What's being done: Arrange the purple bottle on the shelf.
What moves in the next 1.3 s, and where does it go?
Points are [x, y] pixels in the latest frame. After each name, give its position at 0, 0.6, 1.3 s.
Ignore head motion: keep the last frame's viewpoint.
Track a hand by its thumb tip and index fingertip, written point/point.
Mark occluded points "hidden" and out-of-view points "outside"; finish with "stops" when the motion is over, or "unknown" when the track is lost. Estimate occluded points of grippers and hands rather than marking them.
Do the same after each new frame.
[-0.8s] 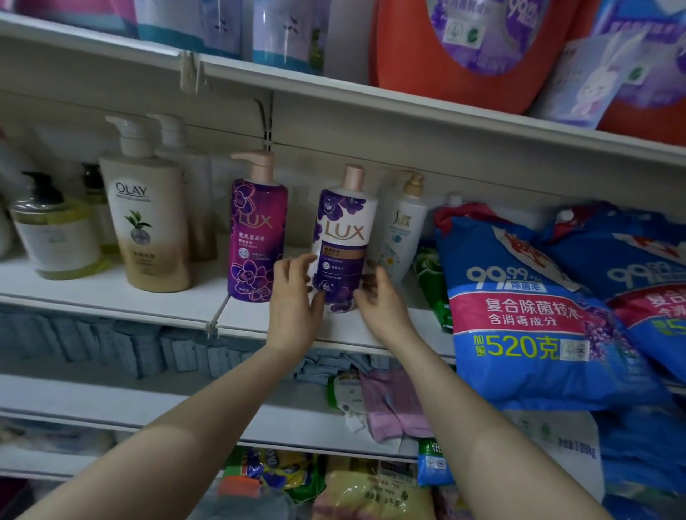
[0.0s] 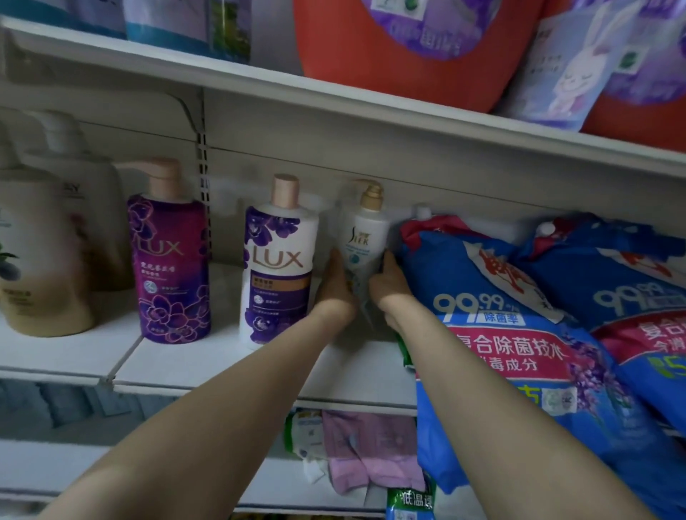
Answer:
white pump bottle with gold top: [363, 255] [367, 262] [369, 279]
left hand: [355, 252]/[345, 250] [344, 309]/[331, 260] [354, 344]/[345, 293]
right hand: [364, 267]/[375, 249] [372, 300]/[381, 263] [371, 336]/[382, 295]

